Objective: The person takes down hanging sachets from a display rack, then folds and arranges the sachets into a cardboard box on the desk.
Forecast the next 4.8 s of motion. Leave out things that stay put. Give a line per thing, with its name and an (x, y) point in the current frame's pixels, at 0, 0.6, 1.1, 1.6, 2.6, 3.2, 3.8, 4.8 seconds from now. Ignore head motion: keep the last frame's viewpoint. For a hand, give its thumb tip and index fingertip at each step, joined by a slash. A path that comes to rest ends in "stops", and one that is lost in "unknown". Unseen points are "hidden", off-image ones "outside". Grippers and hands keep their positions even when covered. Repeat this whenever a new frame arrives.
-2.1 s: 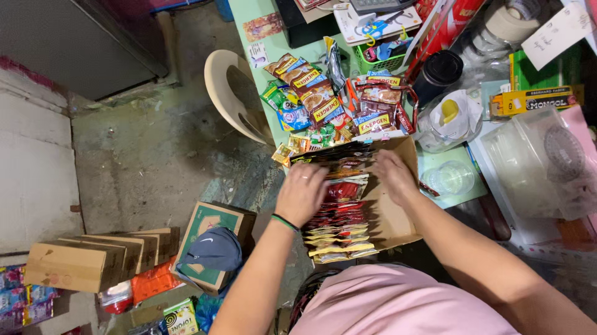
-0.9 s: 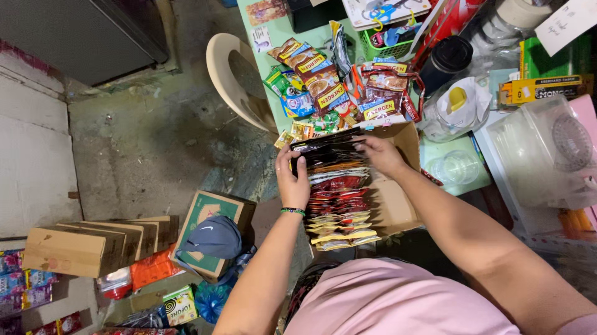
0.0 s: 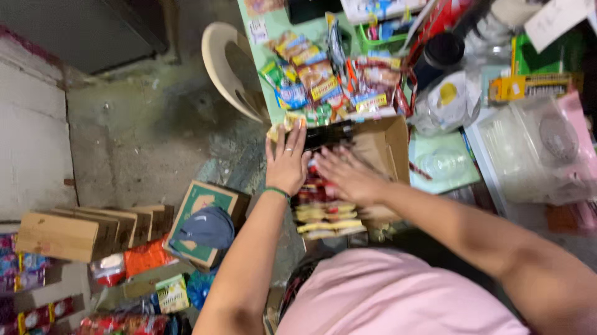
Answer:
left hand: (305, 150)/(296, 126) (303, 208)/(285, 184) (321, 228)/(278, 199) (324, 227)/(278, 201) (341, 197)/(329, 180) (337, 192)/(323, 179) (334, 191)/(316, 172) (284, 152)/(283, 144)
right hand: (325, 184)/(315, 157) (332, 204)/(311, 186) (336, 216)/(335, 179) (350, 191)/(331, 193) (339, 178)/(339, 163) (330, 174)/(326, 169) (319, 158)/(314, 151) (388, 140)/(386, 126)

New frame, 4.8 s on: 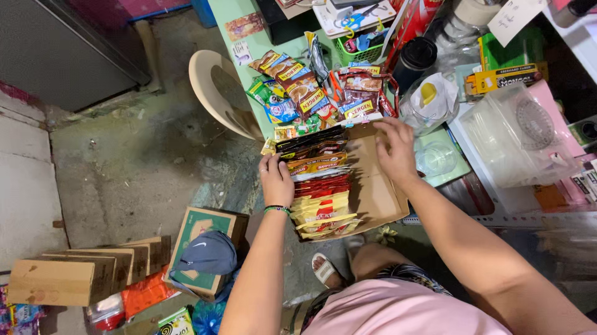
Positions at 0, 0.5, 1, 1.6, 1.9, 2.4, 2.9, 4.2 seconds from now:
brown Energen sachet strip: (294, 82) (294, 82) (294, 82) (289, 57) (311, 67) (327, 113) (325, 194) (333, 197)
small gold sachets: (278, 138) (274, 144) (301, 133) (316, 121) stops
left hand: (281, 163)/(278, 155) (281, 166)/(278, 158) (281, 158)/(279, 156) (279, 162)/(277, 155) (275, 139)/(264, 124) (307, 72)/(308, 68) (334, 173)/(327, 170) (311, 196)/(305, 194)
right hand: (380, 139)/(376, 126) (276, 135)/(269, 133) (310, 141)/(306, 141) (321, 82)/(322, 47) (325, 69)/(324, 61) (389, 102)/(368, 112) (327, 191)/(318, 172) (390, 196)/(369, 174)

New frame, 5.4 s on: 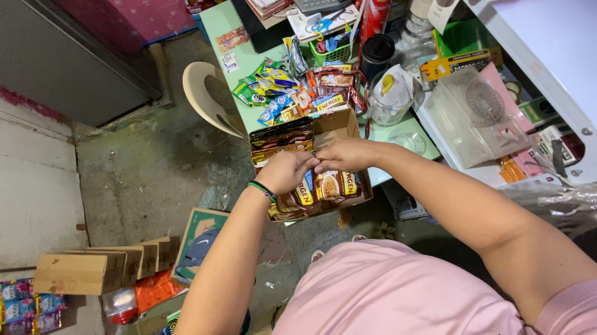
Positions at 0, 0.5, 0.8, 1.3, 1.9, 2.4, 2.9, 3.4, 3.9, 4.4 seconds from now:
brown Energen sachet strip: (317, 186) (317, 178) (312, 174) (316, 158) (319, 154) (318, 152) (330, 160) (340, 183) (336, 184) (322, 133)
left hand: (313, 163)/(310, 166) (299, 189)/(293, 173) (286, 172)/(286, 161) (278, 143)/(263, 134) (281, 140)/(266, 135) (281, 141)/(265, 138) (298, 137)/(298, 137) (326, 215)/(329, 180) (325, 201)/(323, 169) (332, 171)/(325, 163)
right hand: (320, 172)/(320, 171) (346, 170)/(342, 166) (334, 151)/(328, 147) (341, 139)/(335, 141) (343, 135)/(340, 139) (344, 135)/(340, 139) (335, 145)/(329, 142) (335, 178)/(345, 164) (335, 186)/(345, 170) (332, 130)/(325, 127)

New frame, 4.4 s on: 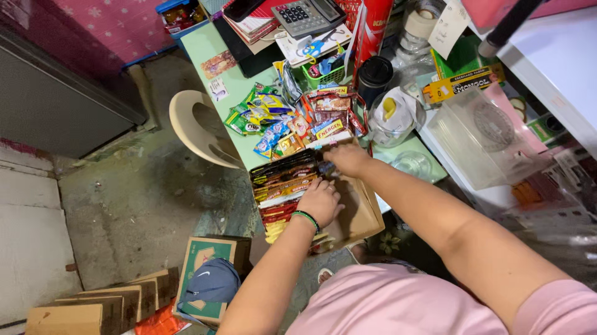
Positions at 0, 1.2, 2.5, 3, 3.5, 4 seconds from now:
brown Energen sachet strip: (328, 169) (320, 158) stops
brown Energen sachet strip: (330, 112) (328, 115) (292, 175) (292, 185) (297, 186) (298, 187)
left hand: (342, 208)/(334, 199) (316, 160)/(319, 155) (284, 183)/(284, 182) (275, 188)/(270, 193) (285, 184)/(281, 184) (286, 184)/(280, 188)
right hand: (336, 161)/(328, 158) (328, 124)/(334, 113) (296, 186)/(299, 180) (318, 190)/(314, 185) (326, 177)/(319, 172) (325, 177)/(317, 173)

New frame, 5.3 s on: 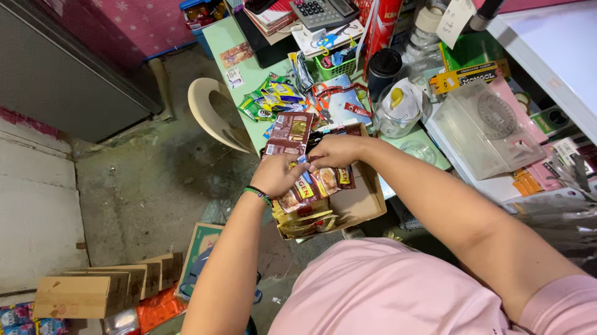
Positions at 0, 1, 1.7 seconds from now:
left hand: (306, 167)/(302, 164) (288, 172)/(274, 155) (295, 154)/(292, 137)
right hand: (314, 170)/(317, 168) (352, 125)/(348, 119) (343, 156)/(335, 148)

